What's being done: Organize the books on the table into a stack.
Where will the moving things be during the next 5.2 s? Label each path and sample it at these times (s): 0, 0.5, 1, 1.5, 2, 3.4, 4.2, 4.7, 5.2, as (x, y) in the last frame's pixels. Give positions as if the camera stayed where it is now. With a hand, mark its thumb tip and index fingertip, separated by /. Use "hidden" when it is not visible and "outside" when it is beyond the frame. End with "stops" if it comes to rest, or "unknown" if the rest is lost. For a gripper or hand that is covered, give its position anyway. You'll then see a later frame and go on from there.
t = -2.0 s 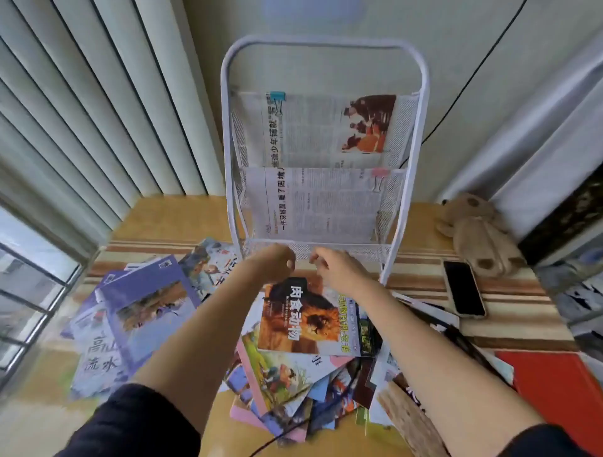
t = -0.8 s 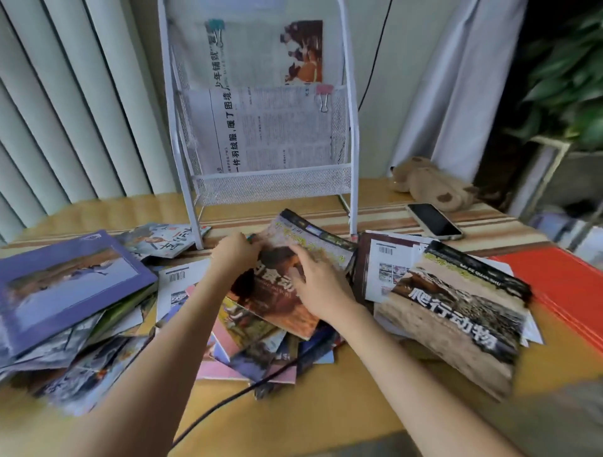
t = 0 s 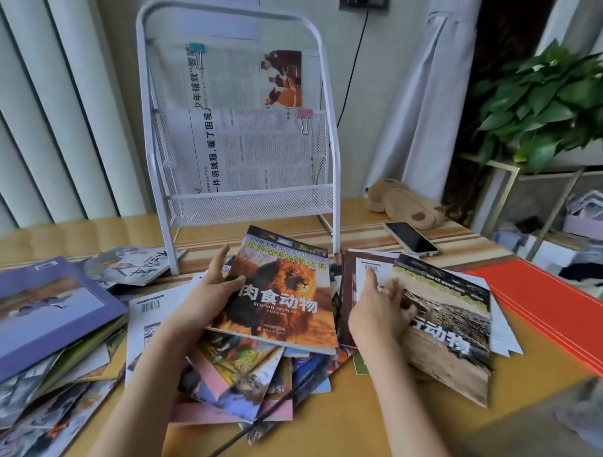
crocodile cover book: (441, 325) (384, 305) (266, 287) (255, 271) (254, 294) hidden hidden hidden hidden
woodpecker book with purple back: (42, 311) (42, 311) (42, 311) (42, 311) (23, 321) (221, 246) (316, 174) (276, 172) (199, 211)
pink idiom story book: (231, 358) (231, 358) (231, 358) (231, 358) (231, 358) (231, 358) (231, 358) (259, 333) (251, 335)
left hand: (245, 276)/(238, 242) (250, 282)/(261, 264) (242, 274)/(239, 247) (209, 249)/(222, 248) (123, 309)/(93, 300) (309, 139)/(271, 137) (235, 224)/(239, 226) (263, 273)/(251, 273) (233, 263)/(233, 254)
right hand: (369, 302)/(373, 267) (327, 274)/(317, 225) (281, 260)/(290, 235) (282, 249)/(308, 243) (268, 262)/(290, 252) (253, 227)/(263, 216) (316, 197)/(327, 203) (277, 196)/(284, 191) (211, 227)/(226, 233)

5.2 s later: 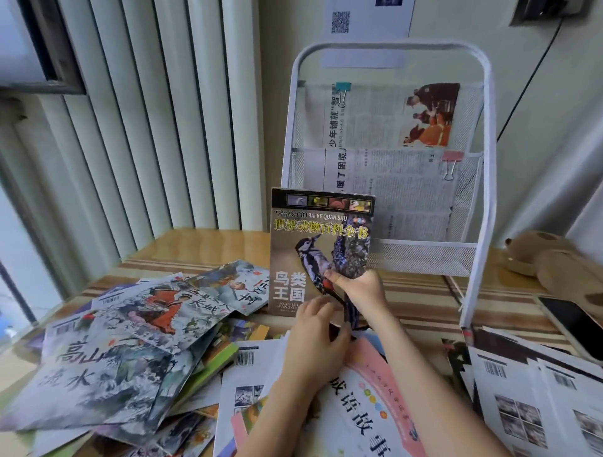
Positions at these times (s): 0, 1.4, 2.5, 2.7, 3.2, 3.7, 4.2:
Sima Guang story booklets: (551, 410) outside (520, 402) (522, 398) (526, 407) (531, 400) (512, 390)
pink idiom story book: (353, 415) outside outside stops
left hand: (345, 323)/(343, 307) (341, 360)/(353, 325) (504, 399)/(488, 359) (509, 395)/(491, 350) (529, 425)/(522, 368) (555, 424)/(532, 362) (505, 387)/(510, 387)
right hand: (324, 271)/(338, 279) (467, 374)/(516, 344) outside outside outside outside outside

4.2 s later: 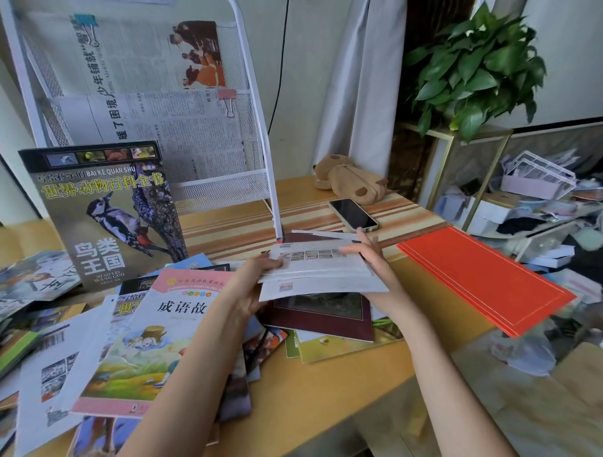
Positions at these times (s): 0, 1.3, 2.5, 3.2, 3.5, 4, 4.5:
Sima Guang story booklets: (318, 269) (213, 221) (211, 219) (214, 223) (211, 199) (232, 212) (241, 212)
left hand: (285, 262)/(292, 262) (195, 241)/(190, 230) (195, 242)/(189, 228) (194, 238)/(184, 225) (196, 211)/(163, 198) (226, 230)/(200, 223) (229, 224)/(209, 218)
right hand: (341, 274)/(336, 255) (281, 238)/(291, 231) (221, 263)/(224, 260) (207, 278)/(205, 265) (278, 229)/(271, 211) (260, 220)/(274, 211) (271, 208)/(277, 210)

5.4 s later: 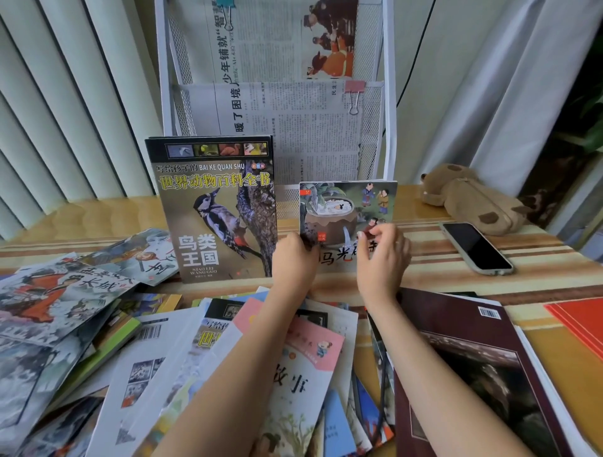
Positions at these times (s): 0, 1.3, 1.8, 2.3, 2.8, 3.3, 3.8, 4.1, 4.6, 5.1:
pink idiom story book: (287, 382) (252, 386) (283, 327) (295, 328) (271, 329) (297, 323) (331, 340) (296, 336) (301, 335) hidden
camel cover book: (209, 339) (209, 339) (209, 339) (240, 422) (244, 435) (253, 420) (263, 402) (184, 350) (152, 312) (278, 367)
left hand: (314, 243)/(306, 255) (252, 318)/(243, 327) (242, 273)/(245, 276) (208, 349)/(197, 300) (212, 322)/(201, 291) (226, 336)/(213, 297) (243, 314)/(239, 278) (149, 271)/(141, 219) (75, 227)/(73, 171) (230, 308)/(238, 287)
right hand: (362, 232)/(370, 235) (266, 324)/(272, 295) (302, 298)/(306, 283) (316, 297)/(321, 283) (283, 299)/(302, 294) (315, 293)/(325, 283) (358, 303)/(360, 290) (327, 309)/(346, 287) (318, 302)/(333, 284) (380, 328)/(414, 297)

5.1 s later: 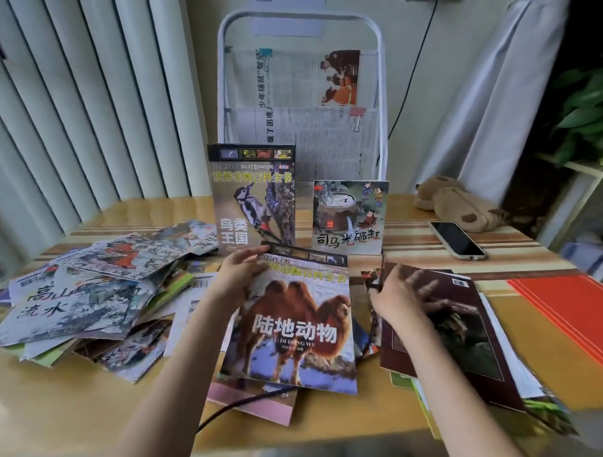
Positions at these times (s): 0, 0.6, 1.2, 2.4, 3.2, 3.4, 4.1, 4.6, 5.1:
crocodile book with maroon back: (445, 335) (384, 281) (367, 240) (260, 223) (260, 200) (259, 197) (266, 198) stops
camel cover book: (294, 318) (312, 302) (309, 335) (175, 98) hidden hidden hidden hidden hidden
bunch of ink-painting story booklets: (94, 283) (94, 283) (94, 283) (94, 283) (94, 283) (94, 283) (122, 278) (110, 281) (99, 296)
left hand: (260, 267)/(267, 253) (281, 244)/(292, 227) (326, 198)/(346, 205) (214, 189)/(214, 186) (233, 247)/(218, 222) (229, 242)/(213, 220) (75, 278)/(54, 286) (18, 290)/(25, 268) (24, 287)/(21, 273)
right hand: (373, 287)/(401, 267) (367, 264)/(359, 262) (337, 231)/(314, 229) (298, 199)/(311, 190) (280, 223)/(294, 210) (264, 232)/(268, 235) (173, 237)/(183, 216) (170, 222)/(168, 227) (110, 294)/(108, 275)

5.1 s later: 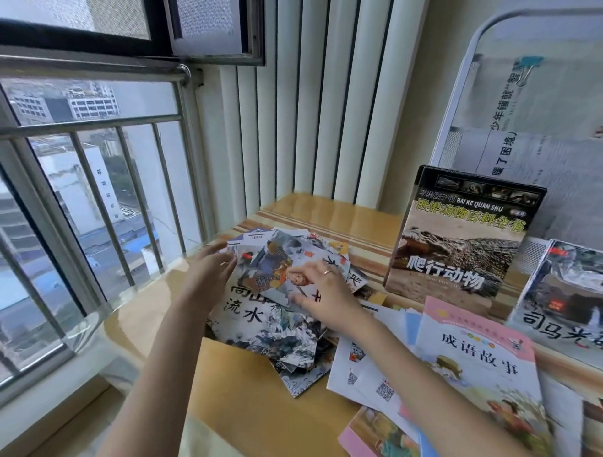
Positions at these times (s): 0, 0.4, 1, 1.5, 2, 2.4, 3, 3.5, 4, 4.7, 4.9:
bunch of ink-painting story booklets: (278, 287) (281, 292) (338, 230) (497, 286) (505, 300) (500, 300) (512, 310) (521, 309) (519, 316) (494, 333) (486, 345)
left hand: (232, 258)/(232, 244) (270, 284)/(253, 240) (304, 234)/(299, 218) (447, 294)/(445, 283) (427, 284)/(450, 292) (429, 285)/(443, 285) (428, 281)/(441, 286) (424, 278)/(442, 286) (424, 276)/(436, 280) (423, 287)/(414, 274) (421, 294)/(408, 271)
right hand: (288, 292)/(288, 270) (288, 309)/(293, 269) (379, 216)/(397, 211) (540, 276)/(554, 263) (556, 320)/(580, 298) (555, 324)/(586, 302) (568, 329)/(588, 311) (591, 322)/outside outside (581, 320)/(577, 298) (564, 322)/(556, 296)

